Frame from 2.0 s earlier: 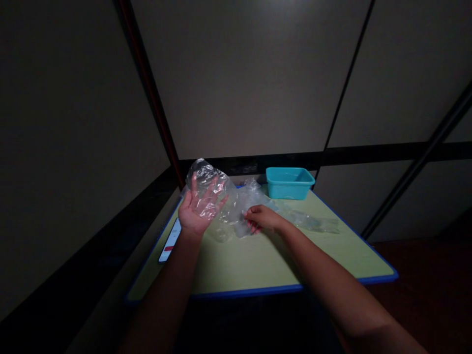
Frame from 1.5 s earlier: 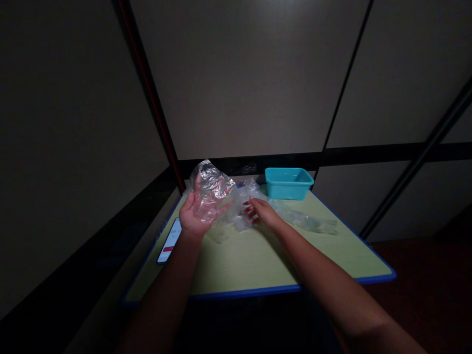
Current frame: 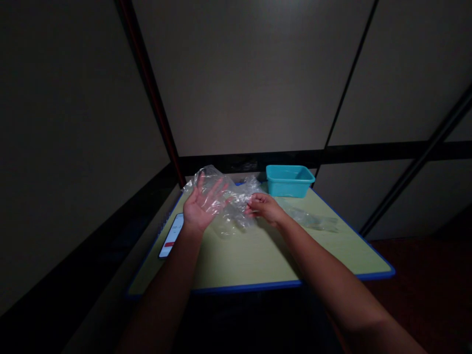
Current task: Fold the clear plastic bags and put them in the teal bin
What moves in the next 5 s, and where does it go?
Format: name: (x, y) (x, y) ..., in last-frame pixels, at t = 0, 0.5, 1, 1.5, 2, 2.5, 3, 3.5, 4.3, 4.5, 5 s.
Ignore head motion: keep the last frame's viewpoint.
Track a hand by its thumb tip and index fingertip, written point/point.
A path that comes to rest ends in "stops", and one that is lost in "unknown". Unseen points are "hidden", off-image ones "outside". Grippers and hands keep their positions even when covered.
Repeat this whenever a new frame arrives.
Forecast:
clear plastic bag: (225, 201) (242, 226) (240, 250) (231, 195) (233, 200) (241, 201) (261, 249) (273, 258) (259, 256) stops
left hand: (198, 185)/(204, 173) (208, 188)/(236, 198) (246, 218)/(254, 222) (209, 188)/(214, 178) (213, 189)/(217, 179) (217, 194)/(222, 192) (234, 235)/(225, 217) (263, 265)/(265, 252) (255, 230)/(255, 217) (268, 245)/(271, 228) (276, 249)/(274, 231)
right hand: (247, 202)/(251, 203) (260, 194)/(263, 194) (243, 205)/(246, 207) (262, 184)/(260, 188) (249, 199)/(252, 199) unknown

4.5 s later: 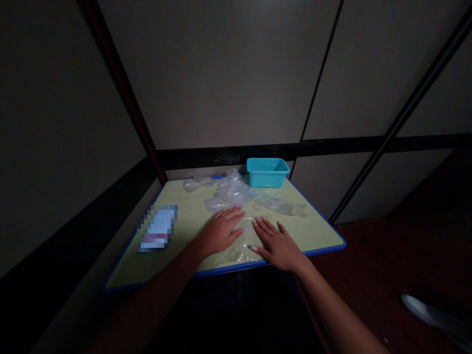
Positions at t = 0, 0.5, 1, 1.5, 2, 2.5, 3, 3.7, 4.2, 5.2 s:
clear plastic bag: (240, 242) (240, 243) (233, 234) (234, 234) (234, 235) (235, 235) (235, 236) (235, 238) (231, 239) hidden
left hand: (245, 231)/(248, 216) (253, 234)/(252, 219) (233, 227)/(233, 216) (234, 254)/(224, 243) (233, 253)/(222, 257) (261, 241)/(255, 221) (261, 237)/(251, 219) (231, 253)/(225, 227) (223, 257)/(216, 227) (239, 203)/(239, 194)
right hand: (253, 248)/(253, 223) (252, 248)/(255, 222) (249, 241)/(255, 216) (246, 235)/(254, 214) (246, 234)/(255, 213) (259, 229)/(261, 212) (257, 235)/(259, 214) stops

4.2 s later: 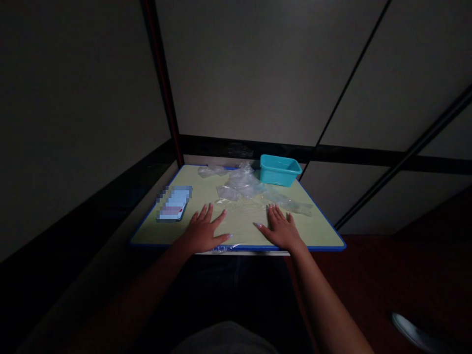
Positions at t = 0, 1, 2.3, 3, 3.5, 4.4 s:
crumpled clear plastic bag: (240, 184) (243, 178) (228, 179) stops
left hand: (229, 237)/(225, 212) (248, 195)/(249, 186) (262, 229)/(261, 212) (263, 218)/(270, 209) (264, 220)/(266, 208) (244, 208)/(244, 197)

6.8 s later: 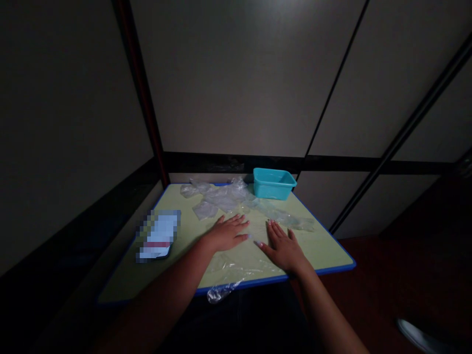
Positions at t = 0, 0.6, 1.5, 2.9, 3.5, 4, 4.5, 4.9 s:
clear plastic bag: (240, 256) (239, 256) (239, 254) (239, 252) (245, 252) (241, 247) (247, 247) (241, 247)
left hand: (247, 237)/(250, 224) (249, 238)/(250, 221) (239, 234)/(234, 216) (240, 237)/(234, 216) (250, 241)/(247, 221) (284, 252)/(267, 232) (260, 252)/(246, 233) (227, 255)/(218, 235)
right hand: (258, 243)/(267, 222) (258, 242)/(267, 222) (267, 236)/(267, 220) (260, 243)/(261, 224) (263, 239)/(262, 223) stops

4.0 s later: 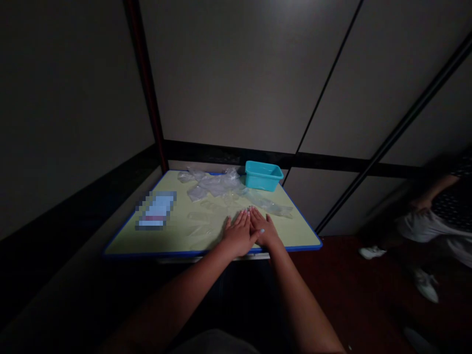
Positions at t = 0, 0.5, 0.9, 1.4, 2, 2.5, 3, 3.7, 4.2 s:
left hand: (262, 230)/(251, 215) (242, 230)/(233, 215) (214, 231)/(208, 215) (208, 229)/(201, 214) (203, 257)/(213, 239) (203, 243)/(213, 236) (208, 231)/(214, 230) (211, 224)/(215, 223) (211, 223)/(215, 221)
right hand: (248, 223)/(248, 210) (248, 221)/(249, 209) (248, 222)/(249, 209) (248, 221)/(249, 209) (249, 221)/(249, 209) (251, 218)/(249, 207) (248, 228)/(246, 216) (244, 247)/(246, 236) (244, 248)/(239, 233)

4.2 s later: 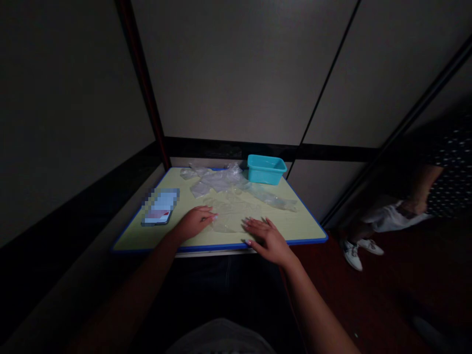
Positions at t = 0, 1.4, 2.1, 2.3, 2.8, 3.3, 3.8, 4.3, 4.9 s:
left hand: (214, 218)/(218, 216) (215, 217)/(220, 206) (226, 245)/(229, 225) (223, 240)/(225, 221) (215, 230)/(215, 214) (230, 243)/(230, 224) (217, 234)/(216, 216) (232, 240)/(234, 223) (227, 239)/(228, 221)
right hand: (248, 242)/(242, 227) (228, 254)/(226, 227) (227, 256)/(226, 225) unknown

